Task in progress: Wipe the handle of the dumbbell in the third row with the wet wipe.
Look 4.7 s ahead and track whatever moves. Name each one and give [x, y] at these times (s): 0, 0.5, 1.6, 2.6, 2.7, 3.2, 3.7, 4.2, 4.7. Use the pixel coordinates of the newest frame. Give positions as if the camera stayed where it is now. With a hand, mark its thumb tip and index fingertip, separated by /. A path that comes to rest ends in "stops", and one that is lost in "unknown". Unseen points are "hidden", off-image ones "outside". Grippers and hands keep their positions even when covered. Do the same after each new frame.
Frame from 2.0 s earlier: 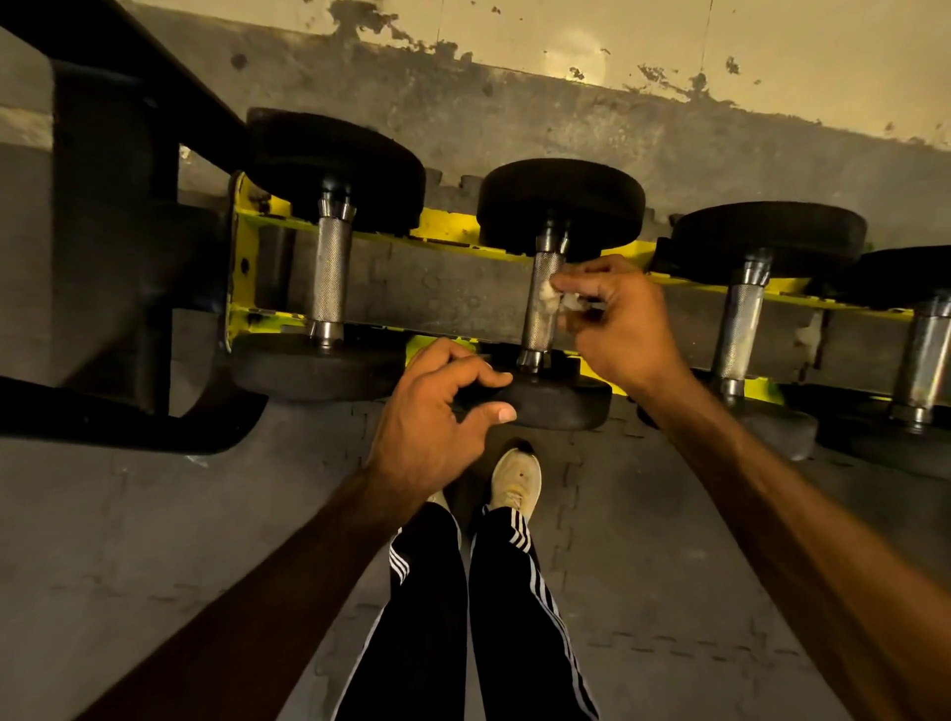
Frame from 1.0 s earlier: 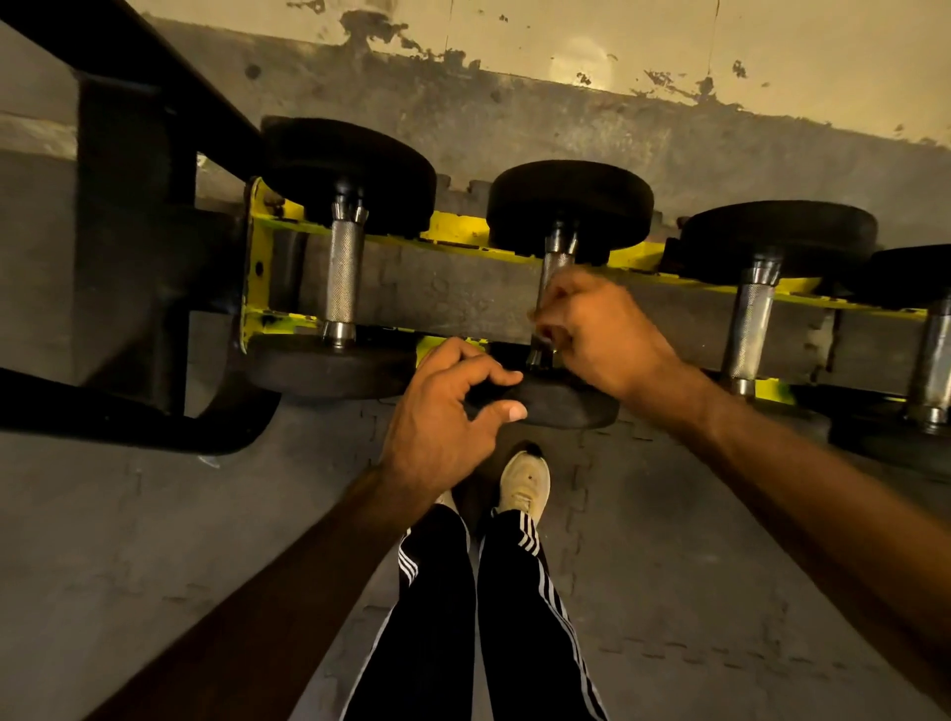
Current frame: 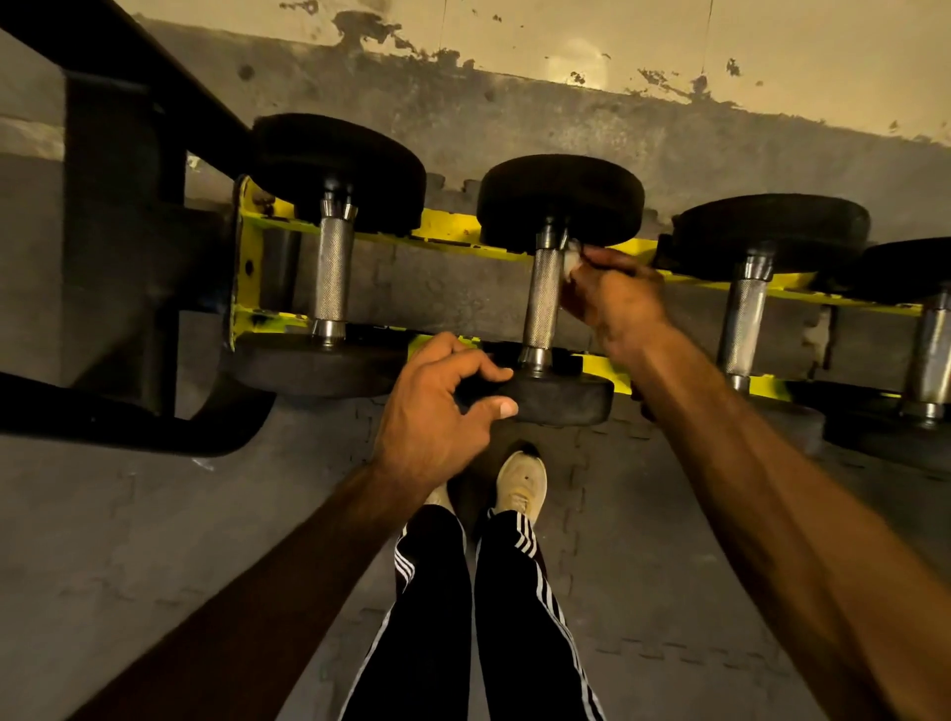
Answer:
crumpled white wet wipe: [572, 260] [564, 301] hidden [550, 297] [568, 254] [527, 275] [517, 245] [536, 247] [556, 250]
right hand: [568, 265]/[579, 248] [566, 309]/[552, 294] [545, 246]/[553, 232] [553, 293]/[550, 278] [566, 259]/[567, 239] [557, 280]/[538, 264] [548, 274]/[533, 258] [540, 267]/[533, 266] [560, 270]/[558, 262]

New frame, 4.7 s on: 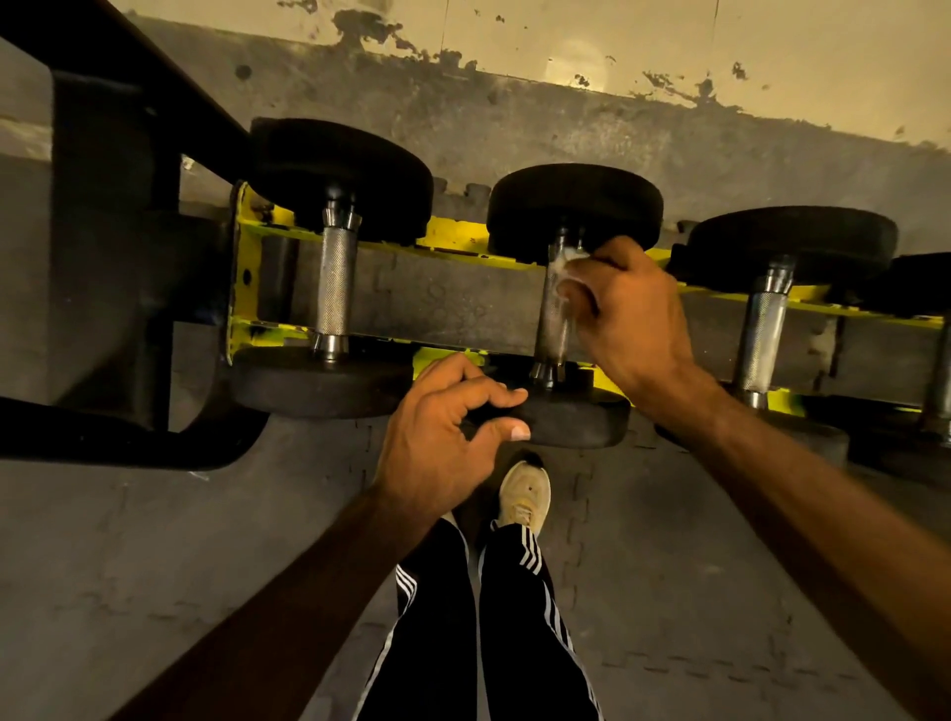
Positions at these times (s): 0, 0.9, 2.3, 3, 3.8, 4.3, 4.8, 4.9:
crumpled white wet wipe: [571, 262] [568, 276] [562, 361] hidden hidden [578, 294] [576, 317] [576, 321]
right hand: [575, 283]/[572, 273] [568, 290]/[569, 265] [563, 372]/[569, 359] [526, 328]/[522, 317] [561, 342]/[544, 327] [575, 297]/[579, 285] [574, 303]/[566, 284] [574, 328]/[569, 312]

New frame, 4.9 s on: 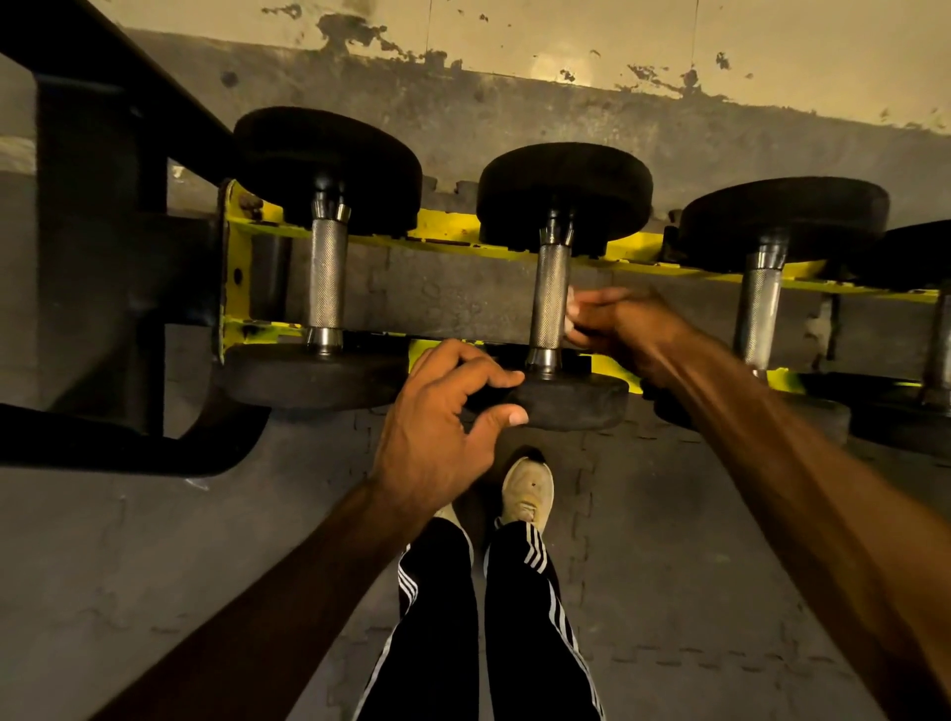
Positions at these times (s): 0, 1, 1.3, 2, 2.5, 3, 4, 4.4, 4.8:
crumpled white wet wipe: [571, 306] [567, 361] [585, 364] [650, 376] hidden hidden outside [901, 373] [771, 378]
left hand: [519, 407]/[515, 375] [520, 407]/[514, 374] [521, 408]/[514, 377] [577, 461]/[561, 387] unknown
right hand: [569, 313]/[563, 297] [588, 364]/[565, 359] [560, 345]/[540, 329] [666, 375]/[656, 344] unknown

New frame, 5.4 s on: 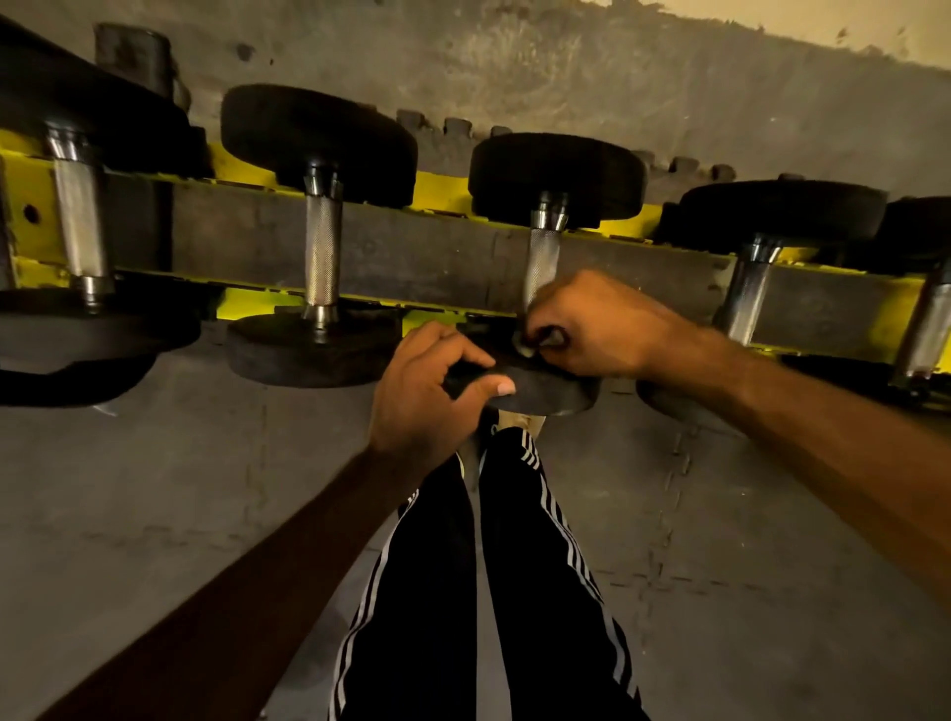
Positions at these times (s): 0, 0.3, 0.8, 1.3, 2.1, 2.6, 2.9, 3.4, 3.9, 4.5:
crumpled white wet wipe: [525, 345] [530, 331] [539, 309] [547, 286] [545, 288] [543, 289] [557, 294] [561, 279] hidden hidden
right hand: [540, 348]/[536, 346] [554, 338]/[541, 324] [546, 336]/[532, 334] [551, 286]/[551, 277] [526, 324]/[521, 322] [552, 293]/[546, 281] [553, 302]/[557, 296] [555, 287]/[570, 272] [534, 327]/[524, 315] [506, 284]/[523, 291]

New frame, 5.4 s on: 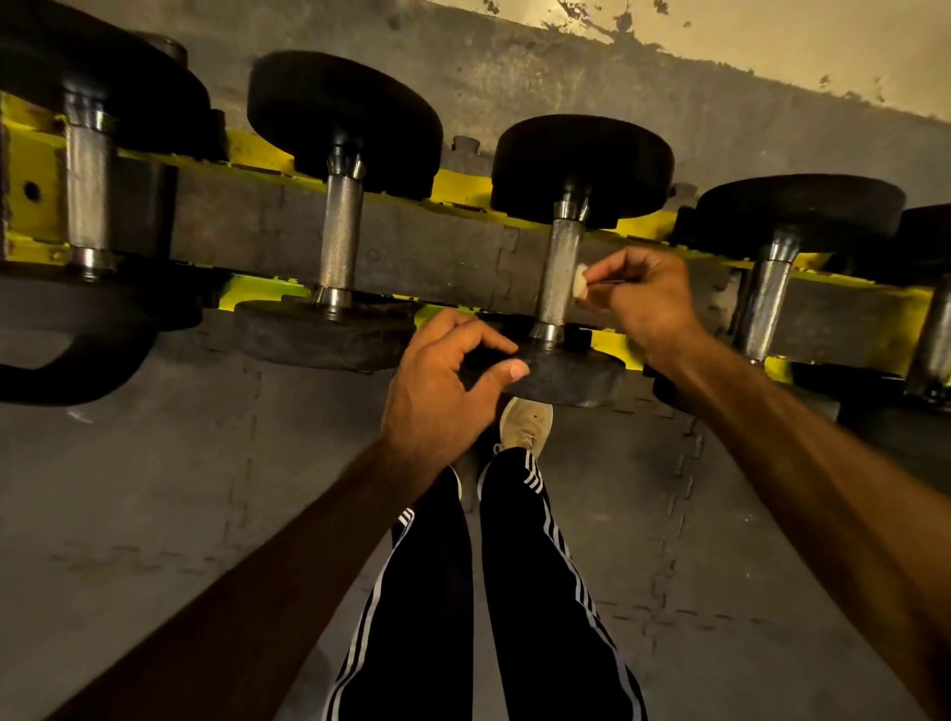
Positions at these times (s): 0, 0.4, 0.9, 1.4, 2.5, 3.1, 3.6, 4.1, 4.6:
crumpled white wet wipe: [580, 282] [521, 314] [575, 326] [572, 329] [568, 334] [561, 335] [559, 311] [558, 288] [579, 258]
right hand: [584, 297]/[585, 279] [545, 318]/[524, 300] [592, 347]/[569, 316] [571, 331]/[561, 319] [566, 338]/[556, 337] [570, 341]/[553, 344] [539, 315]/[541, 311] [569, 302]/[548, 280] [591, 271]/[579, 245]

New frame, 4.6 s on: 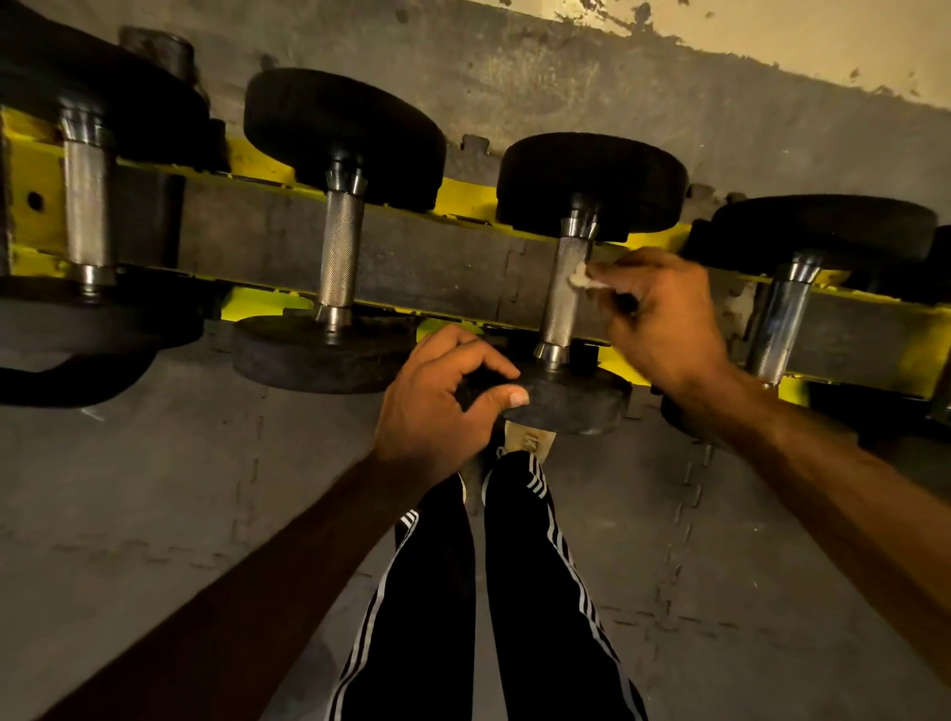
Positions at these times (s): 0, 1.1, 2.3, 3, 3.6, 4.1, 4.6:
crumpled white wet wipe: [584, 278] [546, 283] hidden [594, 273] [543, 266] [585, 292] [533, 265]
right hand: [596, 293]/[585, 265] [555, 289]/[546, 285] [561, 277]/[553, 266] [585, 267]/[573, 265] [575, 275]/[544, 259] [578, 292]/[569, 284] [544, 275]/[532, 262]

